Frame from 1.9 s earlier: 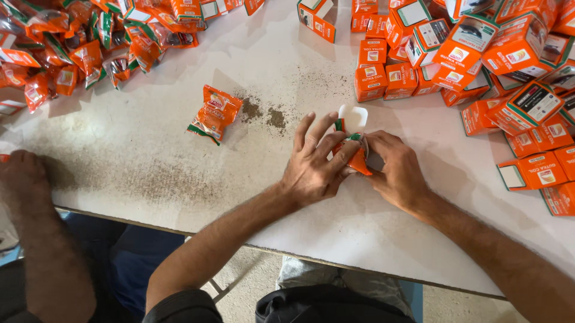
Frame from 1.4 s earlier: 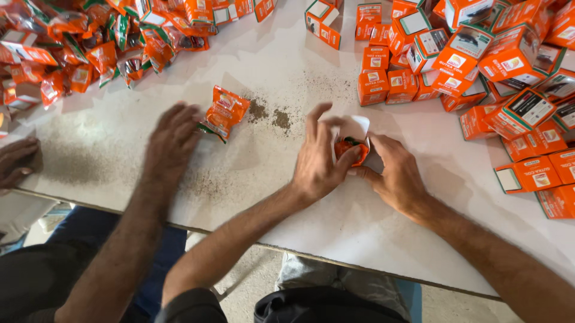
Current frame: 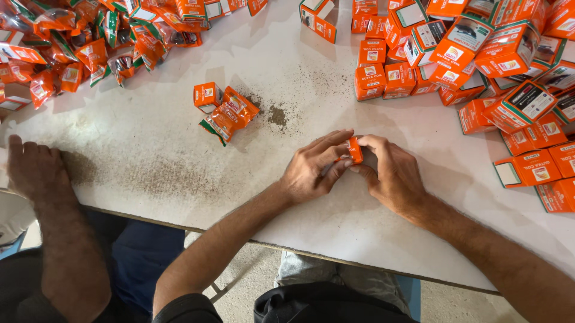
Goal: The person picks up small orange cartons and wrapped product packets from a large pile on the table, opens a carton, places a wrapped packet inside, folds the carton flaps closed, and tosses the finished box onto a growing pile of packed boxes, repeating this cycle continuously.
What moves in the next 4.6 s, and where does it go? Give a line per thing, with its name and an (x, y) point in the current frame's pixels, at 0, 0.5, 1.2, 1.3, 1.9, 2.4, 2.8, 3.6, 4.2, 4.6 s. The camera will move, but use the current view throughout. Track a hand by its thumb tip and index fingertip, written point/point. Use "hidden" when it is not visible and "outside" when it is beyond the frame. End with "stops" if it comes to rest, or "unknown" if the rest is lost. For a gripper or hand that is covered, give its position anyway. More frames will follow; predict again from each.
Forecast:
small orange carton: (207, 95) (207, 95) (207, 95) (228, 101) (368, 141) (415, 95) (416, 101) stops
orange and green wrapped packet: (230, 115) (230, 115) (230, 115) (230, 115) (230, 115) (230, 115) (230, 115) (340, 162) (345, 155) (342, 155)
small orange carton: (318, 18) (318, 18) (318, 18) (318, 18) (318, 18) (340, 12) (343, 153) (358, 159) (346, 147) (341, 150)
left hand: (346, 166)/(349, 153) (347, 173)/(350, 159) (306, 62)/(307, 36) (228, 65)/(223, 46) (331, 114)/(352, 80) (323, 27)/outside (313, 155)/(331, 124) (336, 169)/(335, 168) (349, 155)/(347, 146) (338, 154)/(324, 131)
right hand: (353, 165)/(364, 141) (356, 166)/(356, 156) (349, 171)/(368, 127) (346, 171)/(364, 127) (355, 156)/(351, 134) (390, 125)/(400, 91) (343, 169)/(352, 135) (353, 173)/(352, 144) (345, 177)/(347, 137) (343, 177)/(353, 140)

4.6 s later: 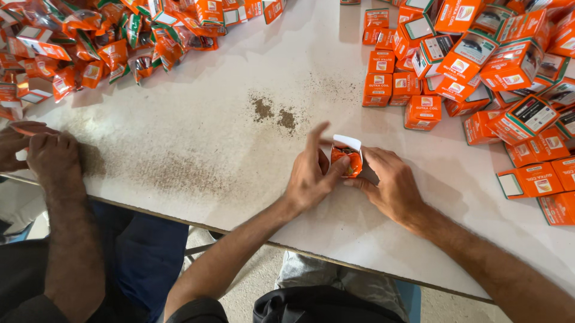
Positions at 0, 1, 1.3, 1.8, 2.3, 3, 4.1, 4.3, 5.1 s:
small orange carton: (347, 157) (349, 162) (347, 163) (348, 148) (405, 15) (331, 68) stops
small orange carton: (272, 9) (272, 9) (272, 9) (272, 9) (313, 14) (338, 161) (340, 148) stops
orange and green wrapped packet: hidden hidden hidden hidden hidden (205, 47) (338, 154) (345, 154) (339, 154)
left hand: (344, 161)/(331, 138) (346, 172)/(358, 152) (352, 178)/(346, 167) (344, 173)/(350, 155) (303, 23)/(296, 2) (225, 72)/(226, 64) (338, 169)/(342, 147) (341, 157)/(344, 144) (325, 150)/(341, 146)
right hand: (348, 184)/(359, 148) (359, 183)/(363, 163) (355, 181)/(370, 159) (363, 171)/(358, 156) (354, 163)/(364, 129) (346, 180)/(336, 149) (343, 176)/(349, 146) (344, 174)/(351, 144) (352, 173)/(347, 151)

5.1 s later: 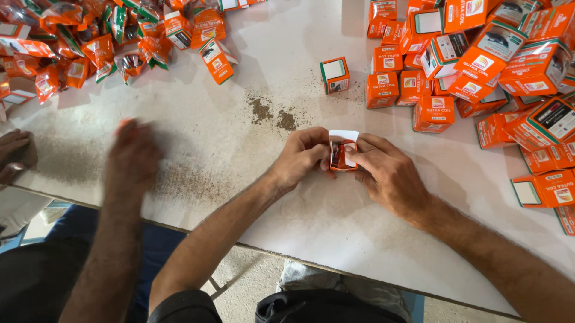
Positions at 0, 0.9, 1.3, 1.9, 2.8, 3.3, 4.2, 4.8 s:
small orange carton: (343, 153) (349, 158) (368, 132) (382, 72) stops
small orange carton: hidden (294, 83) (294, 83) (359, 114) (367, 114) stops
small orange carton: (217, 60) (217, 60) (217, 60) (218, 54) (297, 142) (356, 157) (351, 154) (350, 156)
orange and green wrapped packet: (208, 27) (208, 27) (208, 27) (208, 27) (245, 66) (356, 169) (348, 148) (346, 154)
left hand: (327, 151)/(344, 146) (345, 176)/(346, 164) (320, 149)/(322, 126) (235, 75)/(216, 33) (255, 67)/(236, 60) (346, 174)/(353, 173) (353, 149)/(352, 133) (352, 147)/(349, 147)
right hand: (355, 174)/(350, 152) (352, 175)/(361, 151) (383, 145)/(383, 132) (347, 158)/(348, 127) (313, 175)/(318, 139) (354, 170)/(365, 139) (348, 174)/(363, 134) (359, 168)/(356, 148)

